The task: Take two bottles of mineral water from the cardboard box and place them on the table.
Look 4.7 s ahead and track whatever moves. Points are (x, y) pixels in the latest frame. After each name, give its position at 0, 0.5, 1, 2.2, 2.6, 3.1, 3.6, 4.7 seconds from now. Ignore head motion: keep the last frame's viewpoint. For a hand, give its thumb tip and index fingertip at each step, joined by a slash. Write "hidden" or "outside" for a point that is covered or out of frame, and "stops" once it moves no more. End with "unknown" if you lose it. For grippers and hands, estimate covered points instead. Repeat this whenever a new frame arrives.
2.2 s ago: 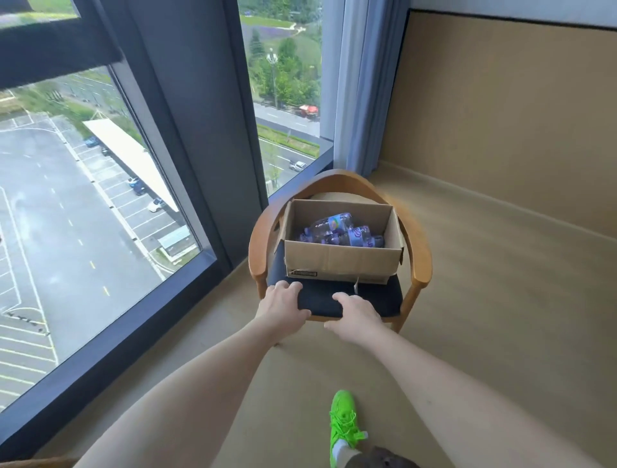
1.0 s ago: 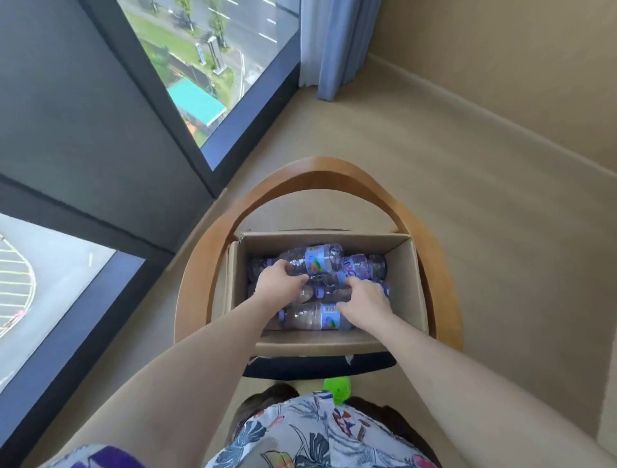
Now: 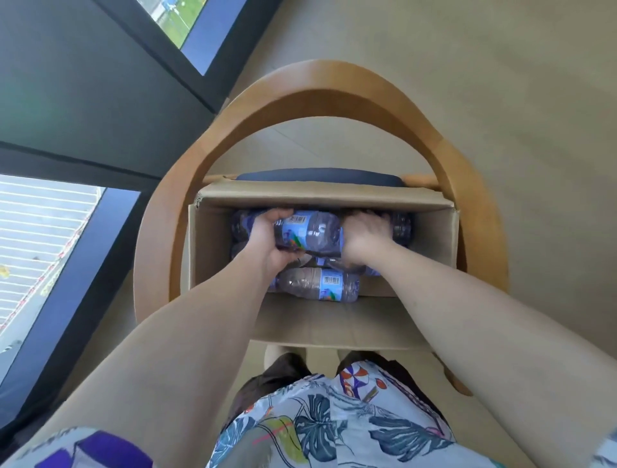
clear water bottle with blue label: (301, 232) (292, 280) (307, 269) outside outside outside outside outside
clear water bottle with blue label: (357, 268) (359, 287) (386, 281) outside outside outside outside outside
left hand: (297, 217)/(301, 220) (298, 268)/(301, 267) (322, 265)/(333, 264) unknown
right hand: (349, 262)/(352, 244) (355, 312)/(364, 280) (361, 305)/(367, 273) outside outside outside outside outside

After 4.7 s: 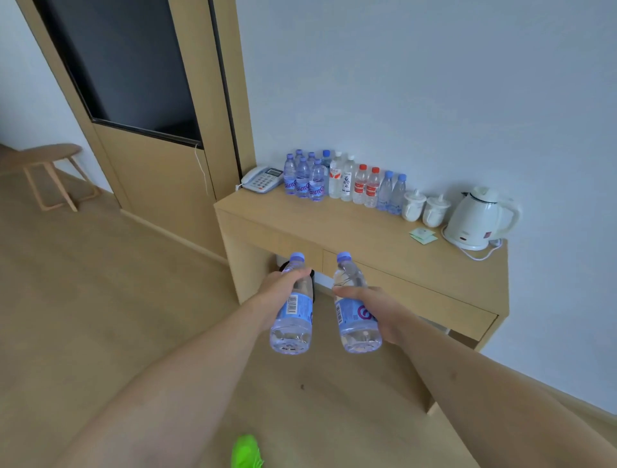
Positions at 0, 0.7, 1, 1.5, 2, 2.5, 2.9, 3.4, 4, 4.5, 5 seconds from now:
clear water bottle with blue label: (293, 306) (272, 197) (292, 180) (329, 166) (328, 160) (322, 161) (321, 158) (319, 155) (318, 152) (318, 154) (316, 157)
clear water bottle with blue label: (355, 306) (309, 209) (322, 190) (346, 180) (346, 176) (337, 169) (336, 168) (335, 166) (334, 165) stops
left hand: (313, 271)/(304, 282) (299, 197)/(295, 208) (312, 183)/(309, 188) (340, 179)/(337, 180) (341, 180)/(336, 172) (329, 177)/(337, 172) (338, 172)/(334, 166) (337, 173)/(330, 165) (331, 170)/(329, 161) (331, 169)/(331, 166) (343, 168)/(350, 162)
right hand: (332, 293)/(339, 301) (314, 200)/(312, 217) (322, 185)/(328, 196) (341, 184)/(350, 185) (342, 187)/(353, 181) (341, 175)/(350, 170) (346, 174)/(349, 171) (344, 172)/(347, 170) (343, 172)/(345, 169) (342, 172)/(349, 171) (345, 176)/(360, 167)

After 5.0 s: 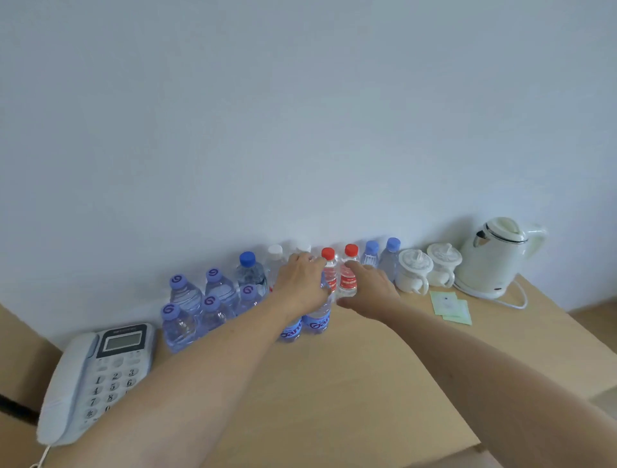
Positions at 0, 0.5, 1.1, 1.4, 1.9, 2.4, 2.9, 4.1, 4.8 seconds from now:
left hand: (326, 285)/(321, 263) (465, 320)/(458, 290) outside outside outside unknown
right hand: (337, 299)/(345, 265) (470, 338)/(495, 300) outside outside unknown

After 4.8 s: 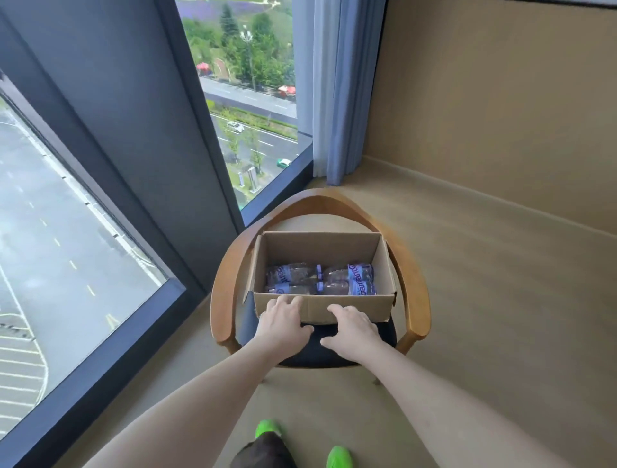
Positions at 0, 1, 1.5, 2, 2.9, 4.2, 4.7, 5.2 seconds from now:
clear water bottle with blue label: (288, 289) (288, 289) (288, 289) (286, 289) (299, 262) outside hidden hidden
clear water bottle with blue label: (349, 288) (349, 288) (349, 288) (350, 285) (357, 259) outside hidden hidden
left hand: (311, 323)/(302, 301) (295, 286)/(290, 279) (298, 302)/(303, 280) (295, 297)/(302, 282) (303, 262)/(312, 260) outside unknown
right hand: (321, 336)/(329, 305) (321, 291)/(328, 282) (330, 299)/(327, 288) (325, 293)/(327, 287) (337, 236)/(347, 248) outside unknown

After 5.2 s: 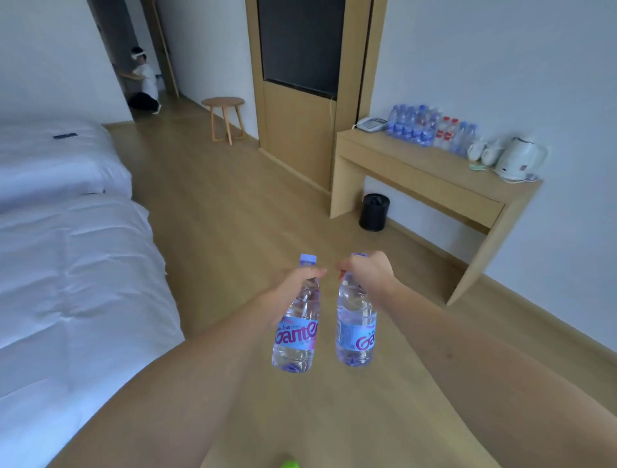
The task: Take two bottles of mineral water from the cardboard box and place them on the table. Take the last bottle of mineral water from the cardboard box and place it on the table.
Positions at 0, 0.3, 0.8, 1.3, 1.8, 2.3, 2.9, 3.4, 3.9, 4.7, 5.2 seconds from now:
clear water bottle with blue label: (299, 317) (324, 253) (372, 199) (406, 169) (401, 144) (406, 135) (433, 130) (438, 124) (438, 120) (438, 116) (437, 114)
clear water bottle with blue label: (356, 315) (369, 259) (406, 211) (434, 181) (426, 157) (429, 148) (449, 141) (452, 138) (449, 137) stops
left hand: (327, 273)/(318, 284) (350, 222)/(343, 236) (394, 178)/(384, 191) (424, 150)/(415, 163) (420, 131)/(413, 141) (424, 126)/(419, 133) (442, 127)/(440, 129) (447, 126)/(446, 124) (442, 122)/(444, 122) (441, 120)/(444, 115) (453, 119)/(458, 118)
right hand: (340, 271)/(342, 277) (360, 223)/(364, 226) (399, 184)/(402, 188) (428, 158)/(431, 159) (423, 140)/(425, 140) (428, 131)/(429, 132) (448, 123)/(450, 130) (453, 121)/(457, 128) (450, 123)/(457, 125) (451, 119)/(454, 126) (456, 123)/(466, 122)

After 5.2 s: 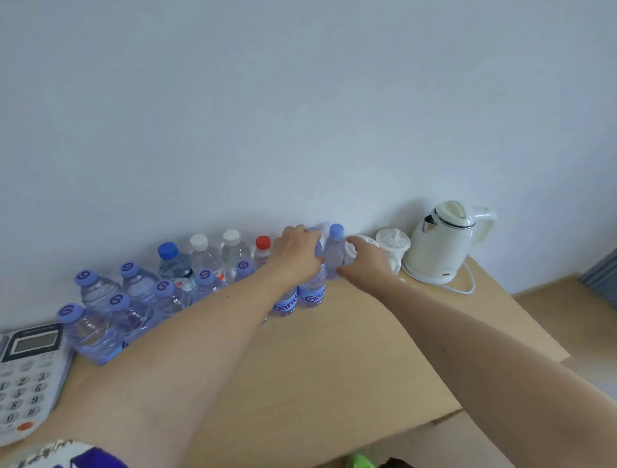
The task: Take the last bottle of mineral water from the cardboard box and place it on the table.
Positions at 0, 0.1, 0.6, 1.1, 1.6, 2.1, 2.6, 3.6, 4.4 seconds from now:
left hand: (317, 256)/(315, 242) (344, 265)/(340, 247) (512, 347)/(516, 306) outside outside unknown
right hand: (340, 267)/(346, 244) (360, 274)/(369, 251) (510, 356)/(548, 320) outside unknown

